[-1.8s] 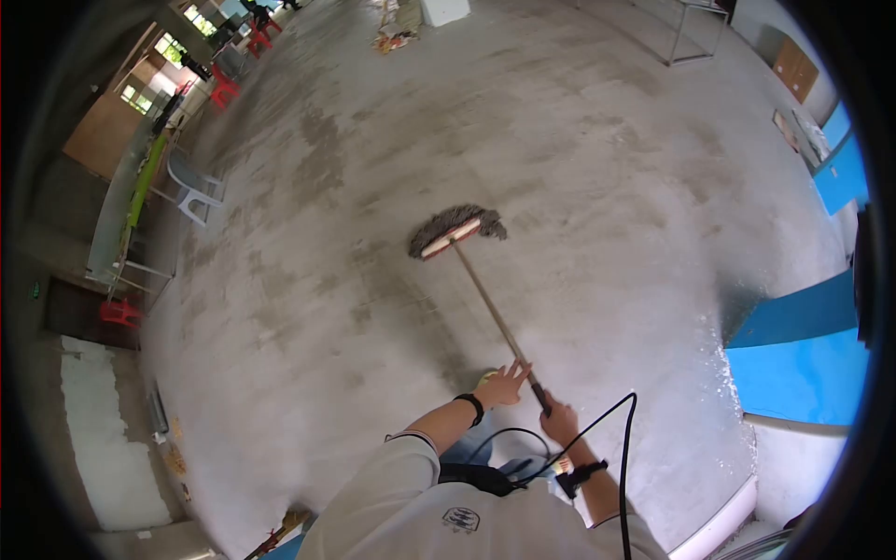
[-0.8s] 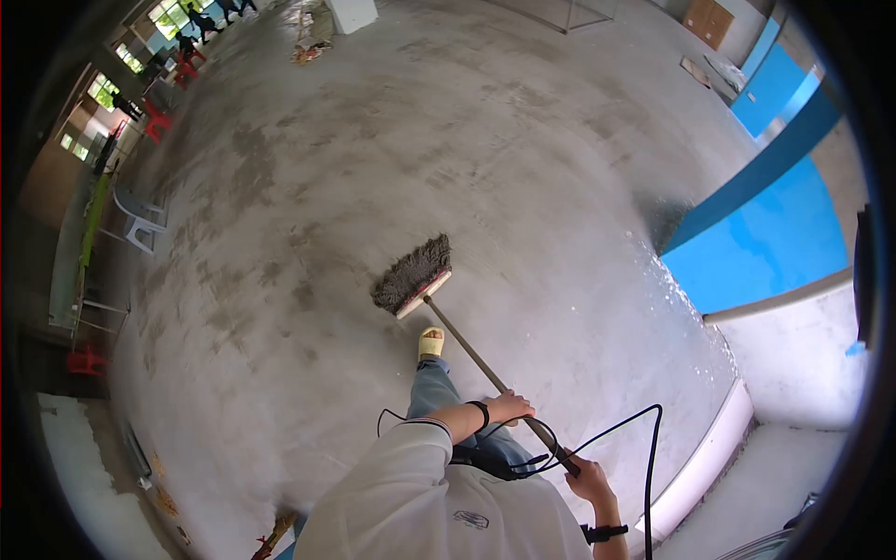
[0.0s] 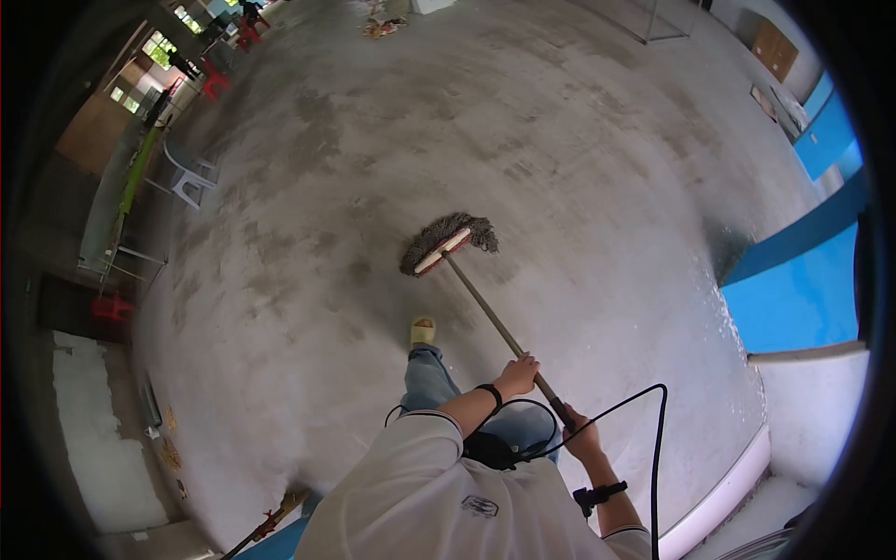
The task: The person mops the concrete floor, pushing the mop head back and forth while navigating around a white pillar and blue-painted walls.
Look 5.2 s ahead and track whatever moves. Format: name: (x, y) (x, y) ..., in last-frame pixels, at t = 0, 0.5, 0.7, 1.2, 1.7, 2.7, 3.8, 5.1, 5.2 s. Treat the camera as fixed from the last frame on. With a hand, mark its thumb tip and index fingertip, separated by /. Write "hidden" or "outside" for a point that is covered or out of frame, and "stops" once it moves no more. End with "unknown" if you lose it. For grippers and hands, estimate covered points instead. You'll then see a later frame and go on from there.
string mop with long handle: (449, 259) (339, 173) (335, 172) (380, 225) (430, 292) (300, 225) (392, 411) (306, 372) (314, 400)
left hand: (529, 380)/(534, 373) (387, 280)/(398, 253) (397, 253)/(399, 236) (453, 300)/(434, 298) (518, 408)/(499, 393) (366, 304)/(368, 300) (429, 526)/(427, 522) (404, 467)/(405, 462) (418, 494)/(417, 488)
right hand: (568, 430)/(567, 406) (398, 283)/(404, 263) (392, 262)/(399, 243) (463, 377)/(469, 343) (544, 493)/(553, 469) (368, 353)/(373, 324) outside (411, 526)/(405, 499) (425, 550)/(419, 527)

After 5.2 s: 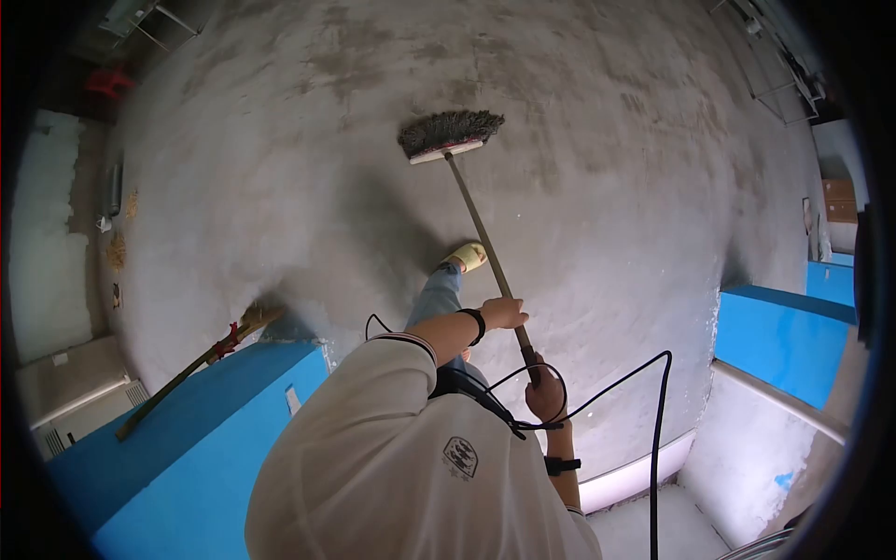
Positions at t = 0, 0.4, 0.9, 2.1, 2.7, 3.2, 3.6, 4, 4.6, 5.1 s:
string mop with long handle: (451, 162) (454, 283) (433, 193) (369, 250) (361, 231) (319, 128) (320, 165) (372, 316) (394, 373) (348, 302)
left hand: (525, 314)/(516, 310) (487, 445)/(475, 437) (449, 359)/(441, 354) (430, 390)/(424, 385) (401, 365)/(398, 363) (340, 244)/(337, 236) (379, 298)/(378, 297) (428, 455)/(416, 443) (424, 502)/(420, 495) (402, 416)/(400, 409)
right hand: (536, 383)/(540, 350) (486, 503)/(496, 478) (442, 421)/(452, 399) (421, 458)/(432, 434) (386, 426)/(400, 415) (312, 297)/(332, 270) (360, 366)/(370, 328) (420, 495)/(428, 478) (419, 537)/(430, 526) (395, 463)/(405, 448)

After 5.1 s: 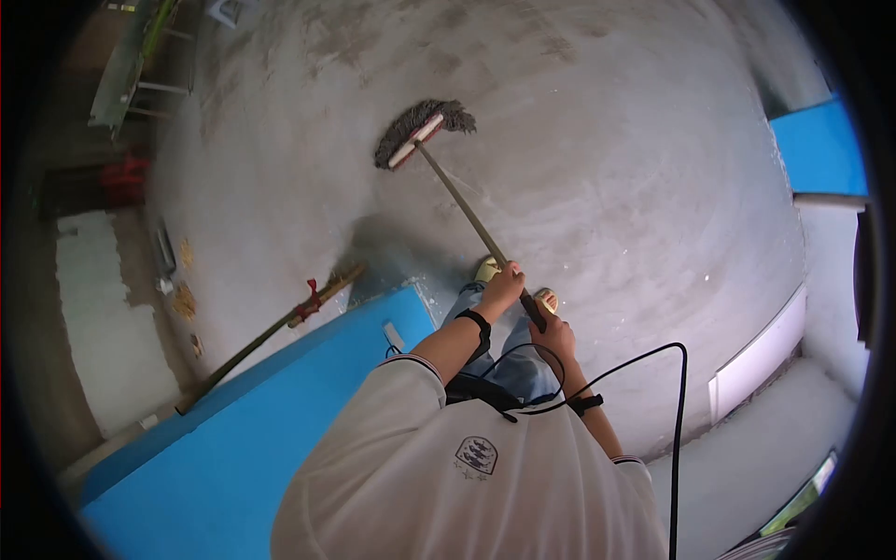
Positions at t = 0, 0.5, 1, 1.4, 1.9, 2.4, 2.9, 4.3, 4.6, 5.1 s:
string mop with long handle: (421, 148) (376, 163) (444, 267) (517, 358) (478, 282) (452, 239) (543, 374) (548, 337) (519, 294) (580, 352)
left hand: (521, 277)/(516, 272) (506, 296)/(494, 268) (566, 388)/(560, 374) (591, 491)/(576, 481) (546, 430)/(537, 424) (521, 349)/(520, 353) (568, 440)/(563, 442) (571, 432)/(563, 427) (575, 389)/(566, 382) (646, 443)/(630, 419)
right hand: (531, 329)/(537, 304) (515, 342)/(521, 312) (570, 431)/(577, 409) (587, 516)/(593, 507) (538, 465)/(549, 452) (519, 401)/(532, 383) (566, 476)/(568, 469) (568, 469)/(576, 459) (574, 431)/(580, 417) (643, 479)/(647, 468)

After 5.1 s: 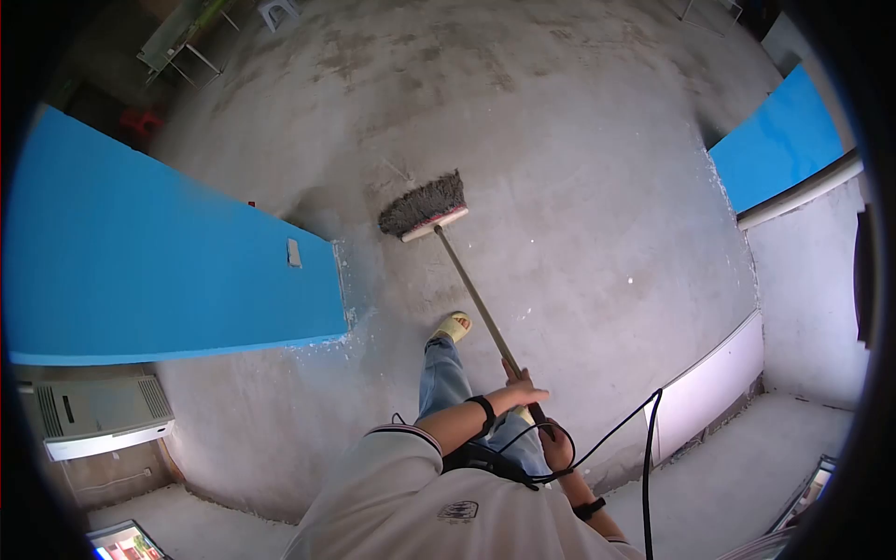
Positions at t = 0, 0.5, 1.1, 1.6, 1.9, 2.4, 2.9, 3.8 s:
string mop with long handle: (441, 235) (544, 356) (536, 266) (463, 107) (458, 112) (525, 233) (510, 177) (442, 80)
left hand: (544, 399)/(522, 374) (564, 495)/(552, 488) (542, 417)/(531, 412) (503, 235)/(503, 231) (543, 233)/(538, 239) (595, 401)/(592, 416) (555, 338)/(558, 342) (532, 181)/(530, 184)
right hand: (538, 433)/(544, 421) (567, 551)/(578, 540) (535, 467)/(548, 453) (498, 250)/(505, 238) (539, 255)/(543, 240) (593, 443)/(600, 424) (556, 366)/(563, 356) (538, 189)/(543, 183)

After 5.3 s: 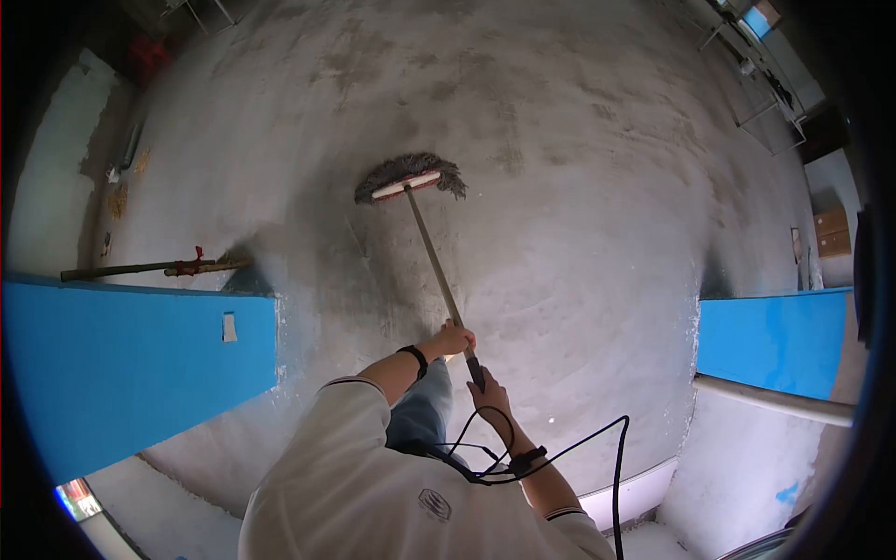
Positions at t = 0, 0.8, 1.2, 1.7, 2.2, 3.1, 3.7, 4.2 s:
string mop with long handle: (410, 195) (499, 339) (545, 409) (561, 334) (541, 193) (552, 353) (549, 213) (548, 242)
left hand: (464, 348)/(471, 351) (544, 485)/(547, 485) (527, 532)/(534, 535) (522, 464)/(534, 474) (546, 326)/(554, 320) (553, 486)/(562, 490) (529, 348)/(551, 328) (531, 386)/(554, 371)
right hand: (471, 387)/(483, 371) (551, 517)/(552, 507) outside/(536, 555) (546, 502)/(542, 498) (556, 356)/(552, 354) (553, 516)/(560, 503) (539, 365)/(542, 355) (545, 411)/(551, 388)

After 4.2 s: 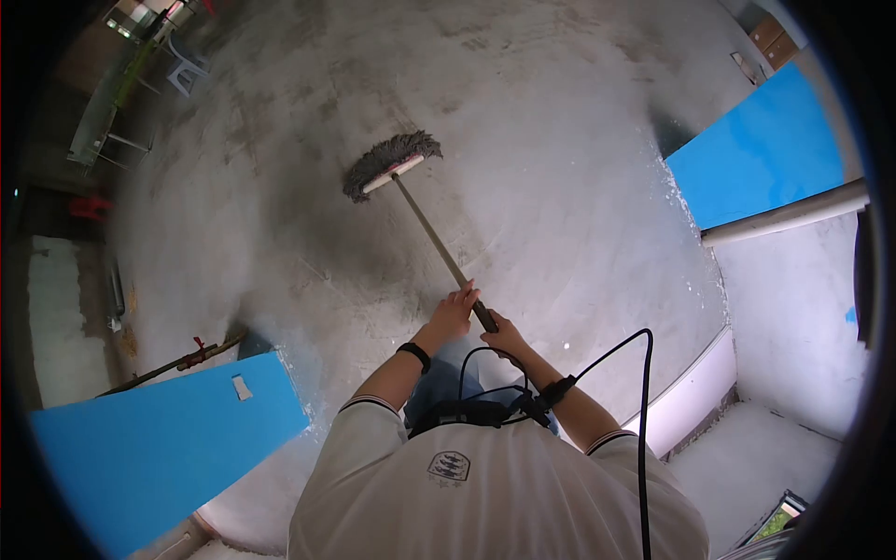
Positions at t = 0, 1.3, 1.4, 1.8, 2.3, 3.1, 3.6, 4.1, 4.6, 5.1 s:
string mop with long handle: (398, 182) (501, 439) (497, 436) (484, 436) (457, 456) (424, 499) (423, 438) (446, 354) (476, 300) (446, 231)
left hand: (464, 318)/(477, 292) (545, 518)/(554, 512) (538, 516)/(551, 507) (490, 508)/(494, 495) (507, 504)/(514, 508) outside outside/(451, 557) (485, 425)/(475, 421) (557, 413)/(551, 419) (514, 316)/(518, 322)
right hand: (483, 335)/(483, 310) outside/(583, 558) outside/(575, 556) (542, 537)/(546, 528) (505, 523)/(503, 516) (445, 537)/(449, 537) (451, 503)/(453, 492) (550, 437)/(541, 426) (557, 418)/(546, 423) (546, 392)/(554, 391)

